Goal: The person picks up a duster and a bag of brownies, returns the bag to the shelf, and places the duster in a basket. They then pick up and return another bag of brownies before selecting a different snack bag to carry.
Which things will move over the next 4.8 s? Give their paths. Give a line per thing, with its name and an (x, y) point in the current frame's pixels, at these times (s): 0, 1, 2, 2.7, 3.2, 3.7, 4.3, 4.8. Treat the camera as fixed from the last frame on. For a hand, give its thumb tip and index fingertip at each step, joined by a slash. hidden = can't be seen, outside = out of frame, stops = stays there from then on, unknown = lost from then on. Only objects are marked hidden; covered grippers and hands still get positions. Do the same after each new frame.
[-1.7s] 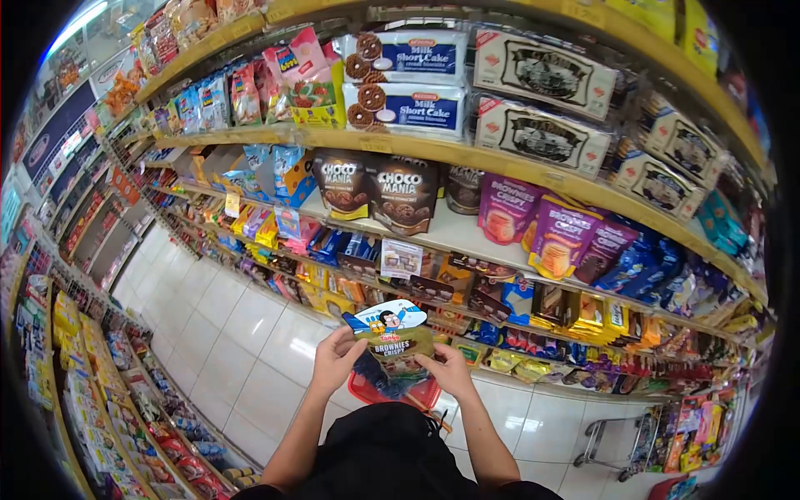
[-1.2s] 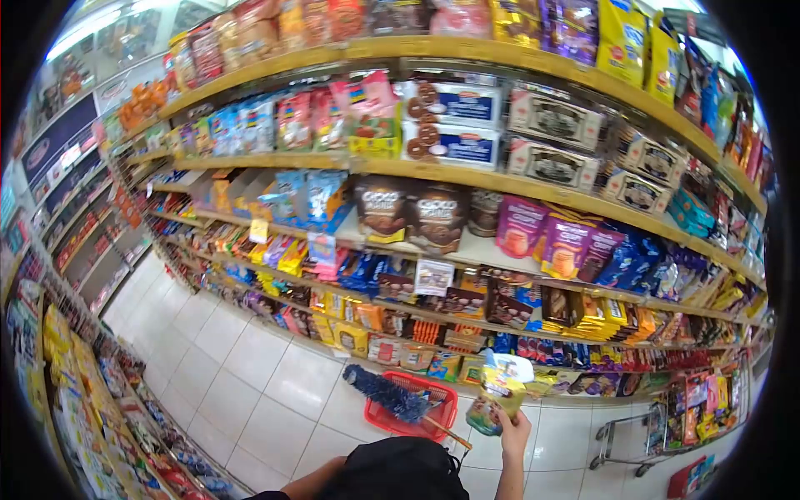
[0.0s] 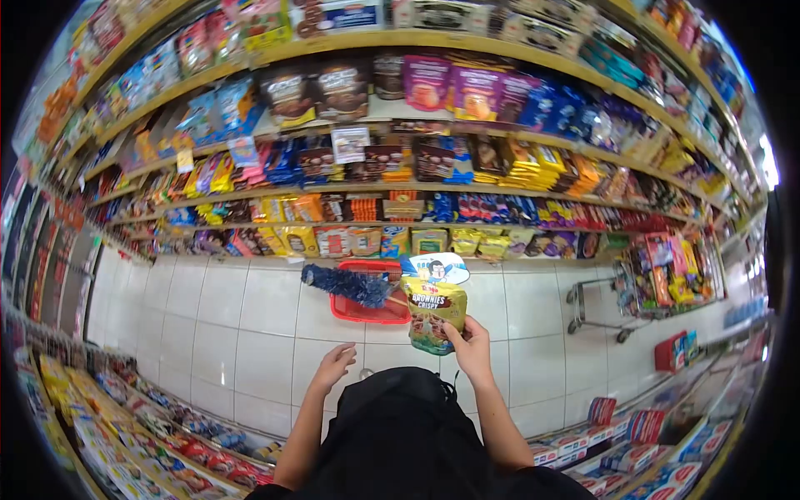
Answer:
yellow Brownies Crispy bag: (435, 304) (468, 341) (412, 339) (344, 333) (267, 340) (257, 332) (250, 335) (225, 321)
left hand: (353, 350)/(353, 345) (456, 371)/(447, 348) (412, 372)/(399, 351) (345, 365)/(334, 342) (262, 363)/(267, 350) (235, 327)/(238, 315) (225, 332)/(229, 319) (213, 333)/(225, 324)
right hand: (446, 327)/(447, 318) (485, 361)/(482, 350) (436, 351)/(431, 343) (372, 347)/(369, 338) (290, 372)/(295, 356) (271, 371)/(279, 357) (268, 367)/(277, 350) (290, 379)/(297, 370)

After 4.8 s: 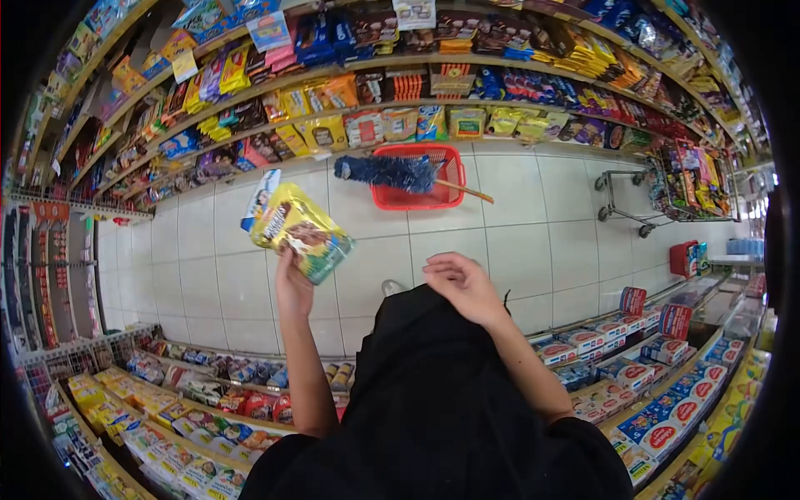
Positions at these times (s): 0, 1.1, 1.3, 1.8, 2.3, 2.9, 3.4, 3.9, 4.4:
yellow Brownies Crispy bag: (298, 229) (486, 192) (543, 198) (631, 194) (681, 197) (698, 209) (727, 235) (727, 220) (730, 198)
left hand: (285, 251)/(296, 234) (492, 220)/(479, 207) (550, 219)/(535, 209) (631, 203)/(622, 199) (682, 206)/(675, 200) (697, 214)/(694, 206) (726, 242)/(724, 232) (724, 225)/(721, 213) (717, 188)/(718, 199)
right hand: (429, 278)/(429, 264) (598, 244)/(600, 257) (626, 235)/(626, 245) (655, 261)/(651, 271) (692, 248)/(689, 253) (707, 235)/(704, 235) (729, 246)/(726, 242) (731, 232)/(728, 229) (733, 212)/(728, 208)

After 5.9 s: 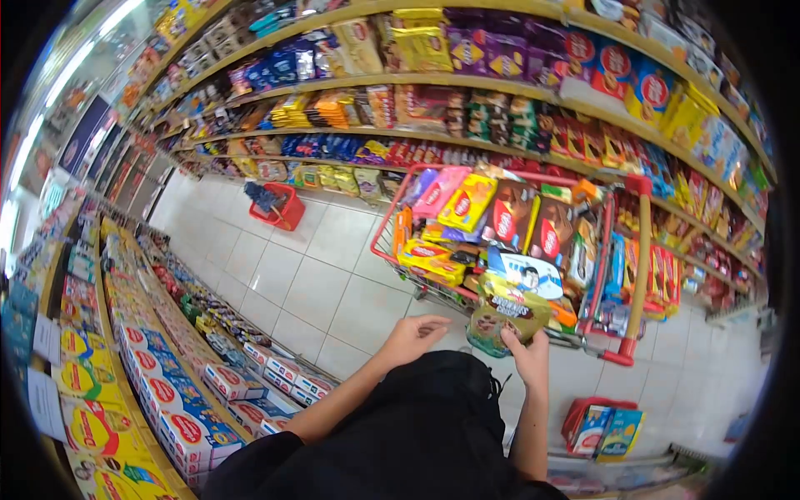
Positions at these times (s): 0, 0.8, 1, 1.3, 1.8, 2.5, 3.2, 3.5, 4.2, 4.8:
yellow Brownies Crispy bag: (512, 302) (461, 295) (452, 299) (428, 294) (349, 277) (233, 249) (201, 213) (212, 204) (184, 208) (177, 203)
left hand: (443, 332)/(448, 323) (440, 335)/(434, 303) (437, 339)/(436, 308) (420, 333)/(419, 306) (352, 300)/(353, 292) (236, 268)/(237, 261) (207, 228)/(209, 228) (213, 214)/(216, 215) (181, 219)/(184, 217) (174, 209)/(176, 208)
right hand: (505, 333)/(511, 323) (466, 328)/(470, 315) (458, 329)/(461, 318) (435, 323)/(438, 312) (377, 295)/(384, 286) (240, 272)/(252, 263) (207, 215)/(216, 212) (217, 209)/(224, 208) (184, 216)/(192, 216) (181, 206)/(186, 209)

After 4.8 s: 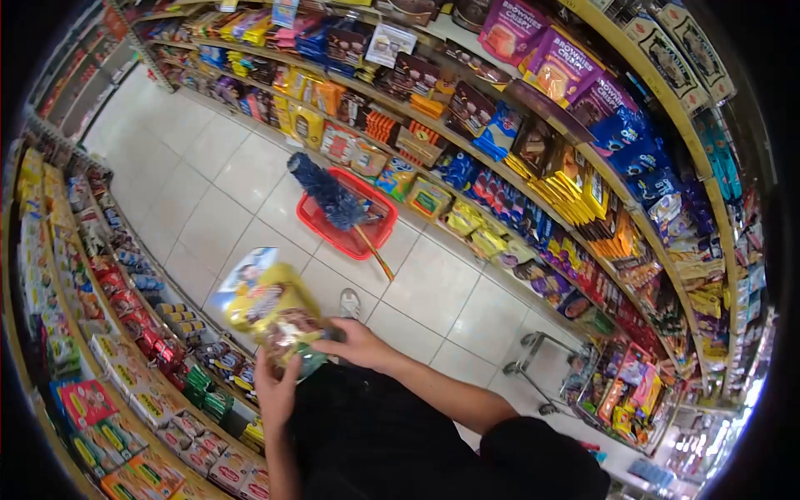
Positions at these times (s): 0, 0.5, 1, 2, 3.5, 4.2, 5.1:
yellow Brownies Crispy bag: (275, 312) (194, 273) (172, 260) (111, 217) (83, 137) (95, 106) (97, 85)
left hand: (297, 358)/(281, 337) (212, 316)/(207, 298) (159, 277)/(158, 262) (102, 220)/(103, 210) (77, 136)/(80, 131) (84, 119)/(95, 119) (91, 94)/(96, 94)
right hand: (315, 346)/(310, 331) (224, 304)/(233, 283) (197, 298)/(209, 272) (122, 230)/(132, 224) (85, 146)/(91, 143) (94, 110)/(100, 109) (127, 109)/(130, 112)

